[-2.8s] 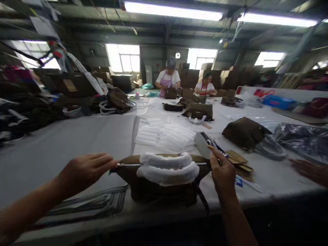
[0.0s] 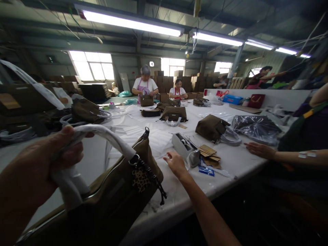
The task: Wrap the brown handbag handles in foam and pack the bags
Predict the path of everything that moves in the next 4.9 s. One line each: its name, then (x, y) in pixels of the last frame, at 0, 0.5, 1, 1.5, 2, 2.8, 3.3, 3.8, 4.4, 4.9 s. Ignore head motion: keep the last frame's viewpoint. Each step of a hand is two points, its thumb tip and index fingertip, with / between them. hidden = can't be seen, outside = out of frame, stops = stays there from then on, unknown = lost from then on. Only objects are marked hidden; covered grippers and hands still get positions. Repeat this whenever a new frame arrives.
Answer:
brown handbag with foam-wrapped handles: hidden (126, 179) (130, 172) (132, 169) (125, 182) (112, 200) (103, 212) (102, 218) (101, 214) (98, 213)
white serrated plastic strap: hidden (165, 162) (163, 139) (162, 125) (131, 165) (117, 157) (103, 149) (105, 153) (97, 156) (92, 153)
right hand: (164, 158)/(166, 155) (171, 164)/(172, 165) (161, 140)/(164, 141) (160, 132)/(159, 135) (138, 182)/(137, 186) (137, 167)/(140, 164) (135, 148)/(130, 150) (121, 152)/(132, 164) (120, 149)/(129, 165) (123, 149)/(127, 148)

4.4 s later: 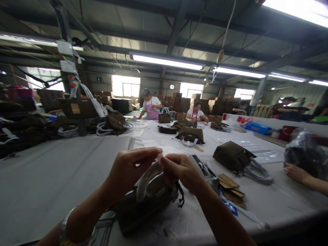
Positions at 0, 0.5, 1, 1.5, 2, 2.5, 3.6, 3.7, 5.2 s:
brown handbag with foam-wrapped handles: (145, 204) (144, 202) (146, 198) (159, 189) (161, 194) (152, 192) (151, 189) (151, 190) (151, 185)
white serrated plastic strap: (160, 157) (160, 155) (155, 153) (166, 150) (144, 178) stops
left hand: (155, 158)/(160, 151) (160, 156)/(159, 139) (150, 141)/(151, 136) (165, 154)/(166, 145) (155, 187)/(160, 179) (159, 201)/(161, 190) (161, 174)/(161, 179) (162, 178)/(160, 187) (173, 227)/(177, 233)
right hand: (160, 157)/(161, 172) (161, 157)/(161, 157) (164, 174)/(156, 170) (193, 191)/(190, 185) (182, 211)/(182, 202) (175, 181)/(169, 177) (182, 192)/(184, 189) (179, 203)/(180, 200) (203, 211)/(194, 205)

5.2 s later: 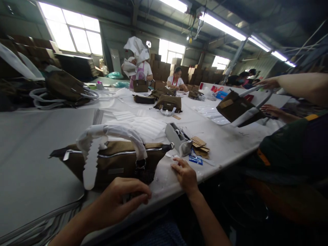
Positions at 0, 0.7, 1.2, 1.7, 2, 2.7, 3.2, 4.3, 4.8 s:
left hand: (146, 197)/(151, 201) (148, 192)/(152, 195) (149, 191)/(152, 193) (153, 201)/(163, 178) (139, 194)/(143, 200) (133, 173)/(132, 165) (131, 171)/(136, 164) (132, 167)/(135, 162) (126, 164)/(131, 160)
right hand: (177, 169)/(170, 166) (177, 167)/(171, 161) (173, 163)/(170, 161) (156, 199)/(151, 202) (185, 171)/(182, 172) (167, 173)/(161, 168) (162, 170)/(158, 166) (152, 174)/(148, 171) (151, 172)/(148, 168)

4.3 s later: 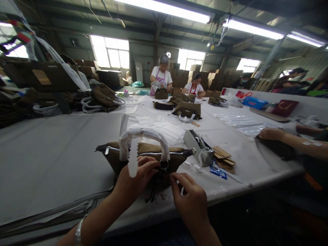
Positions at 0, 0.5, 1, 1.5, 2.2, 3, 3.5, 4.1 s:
left hand: (155, 169)/(159, 164) (151, 165)/(156, 162) (155, 168)/(154, 170) (162, 166)/(169, 164) (169, 176)/(172, 174) (149, 181)/(157, 178) (167, 179)/(168, 179) (169, 178)/(170, 179)
right hand: (173, 178)/(170, 175) (173, 176)/(170, 171) (183, 180)/(181, 178) (194, 172)/(192, 167) (175, 176)/(174, 174) (174, 178)/(172, 175) stops

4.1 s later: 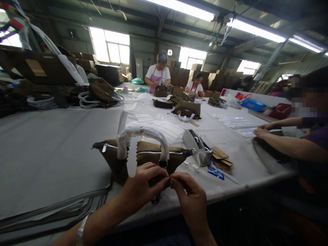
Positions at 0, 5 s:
brown handbag with foam-wrapped handles: (142, 161) (136, 156)
left hand: (168, 179)/(169, 179) (93, 178)/(98, 165)
right hand: (173, 179)/(171, 178) (202, 148)/(201, 146)

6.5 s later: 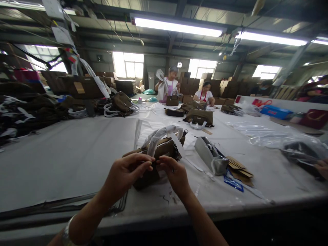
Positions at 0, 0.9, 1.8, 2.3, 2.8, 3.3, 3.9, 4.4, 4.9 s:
brown handbag with foam-wrapped handles: (156, 161) (154, 156) (153, 157) (153, 155) (152, 155) (152, 156) (153, 166) (196, 146) (239, 128)
white serrated plastic strap: (178, 144) (178, 144) (178, 144) (178, 144) (178, 144) (178, 144) (162, 148) hidden hidden
left hand: (150, 163)/(152, 164) (151, 164)/(156, 161) (152, 167)/(156, 165) (151, 168)/(155, 168) (151, 169)/(154, 170) (153, 171)/(157, 171) (129, 161)/(141, 157) (131, 168)/(139, 174) (138, 160)/(142, 165)
right hand: (162, 163)/(160, 157) (156, 162)/(155, 161) (160, 164)/(159, 161) (156, 167)/(157, 166) (155, 169)/(155, 169) (155, 169)/(155, 168) (166, 155)/(166, 145) (211, 91)/(199, 103) (205, 122)/(206, 122)

